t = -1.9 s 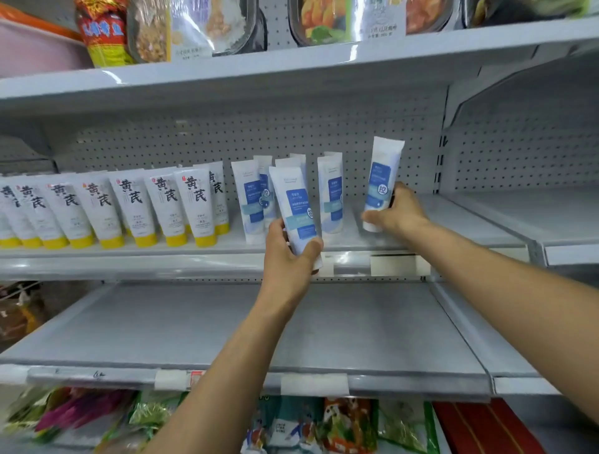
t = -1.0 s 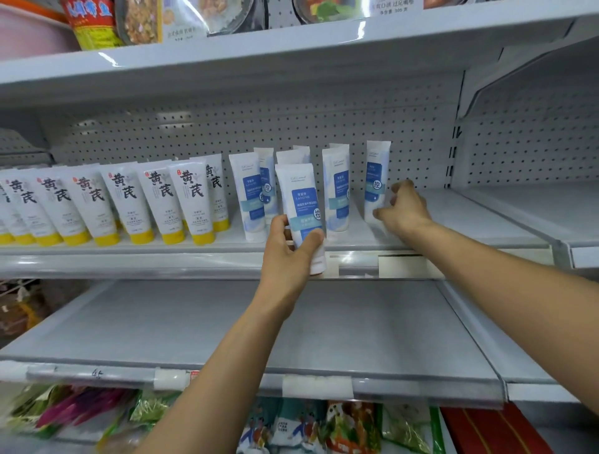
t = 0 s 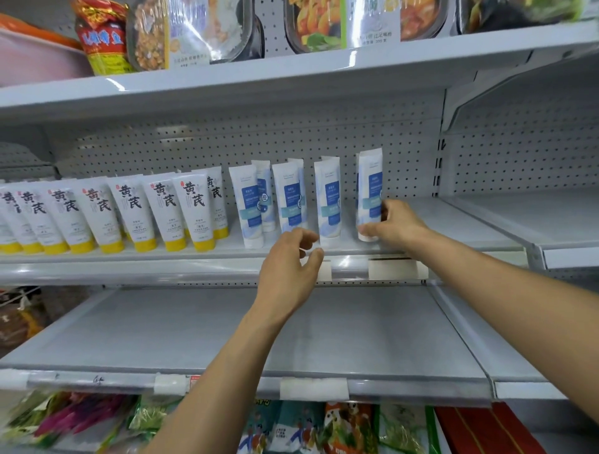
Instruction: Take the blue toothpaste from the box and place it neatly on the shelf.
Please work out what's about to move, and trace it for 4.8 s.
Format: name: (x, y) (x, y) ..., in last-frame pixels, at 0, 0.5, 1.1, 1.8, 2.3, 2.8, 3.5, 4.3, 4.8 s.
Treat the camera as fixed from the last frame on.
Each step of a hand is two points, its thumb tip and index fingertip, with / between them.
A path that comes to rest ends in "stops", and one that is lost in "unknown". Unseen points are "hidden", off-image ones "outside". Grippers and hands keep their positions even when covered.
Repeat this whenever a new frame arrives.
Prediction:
blue and white toothpaste tube: hidden hidden outside outside outside outside outside (134, 394) (370, 302)
blue and white toothpaste tube: hidden hidden outside outside outside outside outside (58, 422) (297, 344)
left hand: (320, 246)/(318, 237) (313, 260)/(310, 248) (188, 401)/(192, 383) outside outside outside outside (45, 401)/(49, 399) (289, 316)/(294, 317)
right hand: (359, 230)/(364, 212) (366, 229)/(381, 210) (257, 362)/(248, 334) outside outside outside outside (141, 406)/(139, 407) (360, 334)/(354, 316)

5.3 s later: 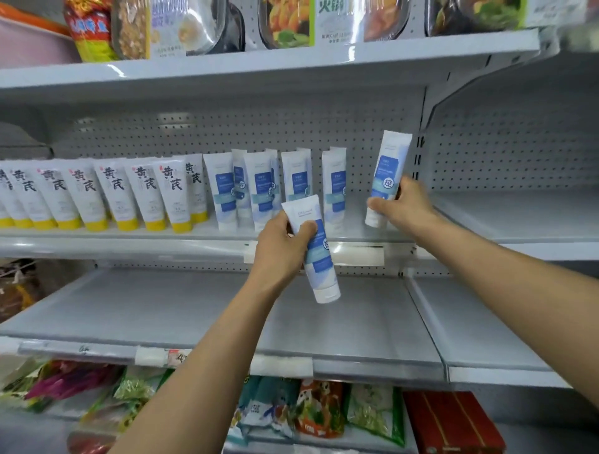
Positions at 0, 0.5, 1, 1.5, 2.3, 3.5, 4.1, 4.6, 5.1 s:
blue and white toothpaste tube: (387, 178) (370, 181) (373, 174) stops
blue and white toothpaste tube: (314, 249) (318, 232) (325, 231) (342, 217) (373, 191) hidden hidden hidden hidden
left hand: (310, 221)/(312, 219) (315, 203)/(316, 200) (323, 204)/(324, 202) (340, 196)/(340, 197) (331, 231)/(327, 224) outside outside outside outside
right hand: (367, 200)/(376, 184) (360, 200)/(371, 185) (355, 205)/(362, 195) (337, 245)/(351, 225) (359, 218)/(372, 197) outside outside outside outside

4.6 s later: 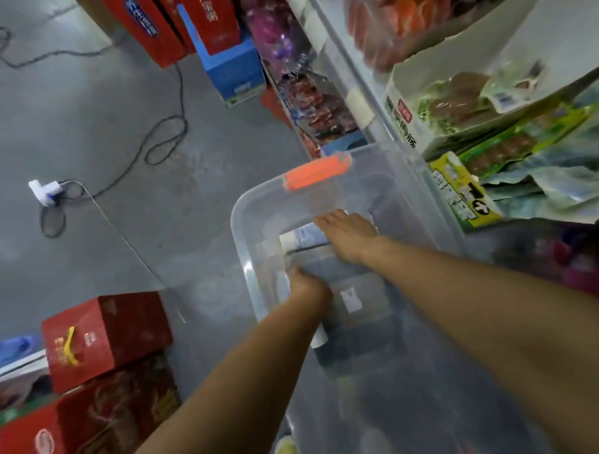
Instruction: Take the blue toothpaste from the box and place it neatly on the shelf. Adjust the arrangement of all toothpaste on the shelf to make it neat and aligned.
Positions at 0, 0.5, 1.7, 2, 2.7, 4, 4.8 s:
blue and white toothpaste tube: (309, 235) (358, 260) hidden hidden hidden hidden hidden
blue and white toothpaste tube: (299, 309) (323, 302) hidden hidden hidden hidden hidden
right hand: (340, 242)/(320, 219) (362, 280)/(366, 265) unknown

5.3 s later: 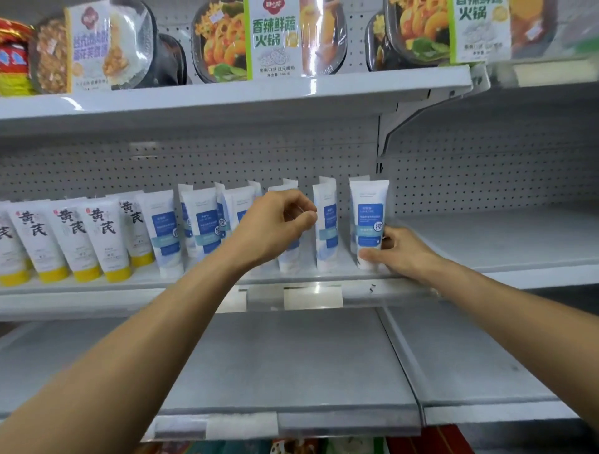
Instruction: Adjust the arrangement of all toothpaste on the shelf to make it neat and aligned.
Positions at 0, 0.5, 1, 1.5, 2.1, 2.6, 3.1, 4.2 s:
blue and white toothpaste tube: (328, 211) (328, 211) (330, 199) (330, 198) (332, 199) (332, 199) (331, 199) (326, 201)
blue and white toothpaste tube: (358, 215) (358, 215) (352, 206) (354, 200) stops
left hand: (315, 212)/(318, 215) (307, 158)/(319, 151) (331, 199)/(340, 197) (335, 193)/(334, 186) (336, 196)/(335, 190) (334, 194)/(334, 189) (333, 194)/(332, 190) (294, 194)/(294, 193)
right hand: (358, 254)/(358, 238) (406, 193)/(397, 184) (353, 194)/(357, 190) (356, 193)/(355, 187) (358, 194)/(360, 189) (355, 193)/(356, 187) (358, 191)/(357, 185) (316, 196)/(320, 194)

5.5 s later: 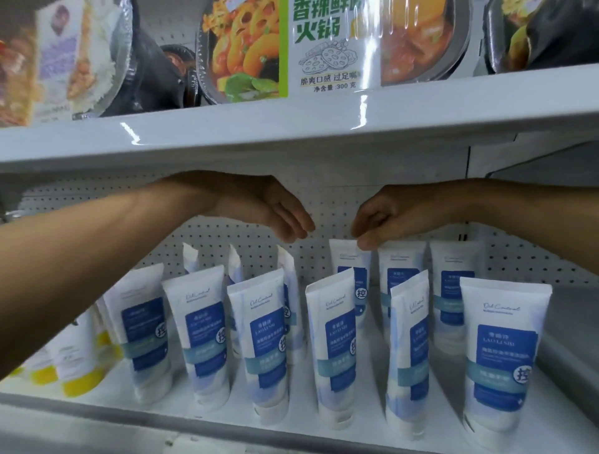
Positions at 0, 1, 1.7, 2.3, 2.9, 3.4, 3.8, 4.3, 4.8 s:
blue and white toothpaste tube: (290, 301) (301, 277) (302, 273) (304, 274) (302, 274) (302, 274) (304, 280) stops
blue and white toothpaste tube: (237, 290) (237, 290) (237, 290) (259, 279) (265, 277) (265, 277) (255, 274) stops
blue and white toothpaste tube: (193, 281) (193, 281) (193, 281) (193, 281) (193, 281) (193, 281) (203, 282) (215, 284) (216, 283)
left hand: (297, 244)/(316, 232) (306, 251)/(309, 247) (278, 225)/(290, 222) (258, 260)/(265, 252) (267, 258)/(273, 251) (267, 258)/(273, 251) unknown
right hand: (354, 244)/(349, 237) (341, 259)/(342, 261) (312, 246)/(316, 243) (291, 261)/(299, 260) (291, 261)/(293, 261) (287, 264)/(293, 262) (247, 254)/(255, 245) (241, 265)/(246, 262) (243, 265)/(249, 261)

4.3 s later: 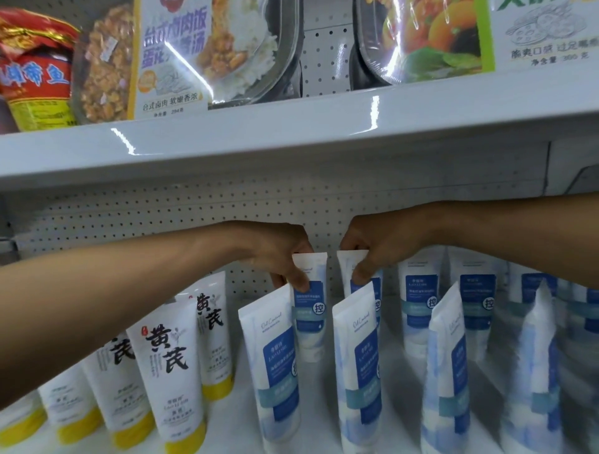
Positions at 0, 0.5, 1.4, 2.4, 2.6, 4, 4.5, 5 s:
blue and white toothpaste tube: (535, 373) (535, 373) (535, 373) (535, 373) (535, 373) (535, 373) (525, 357) (553, 366)
blue and white toothpaste tube: (447, 373) (447, 373) (447, 373) (447, 373) (447, 373) (447, 373) (448, 363) (469, 363)
left hand: (309, 288)/(312, 280) (317, 281)/(325, 276) (391, 240)/(388, 220) outside outside outside/(410, 379) (493, 453)/(433, 373) (510, 453)/(461, 381)
right hand: (346, 281)/(350, 277) (350, 280)/(351, 275) (479, 231)/(448, 215) outside outside outside/(595, 383) (511, 434)/(530, 368) (533, 446)/(561, 397)

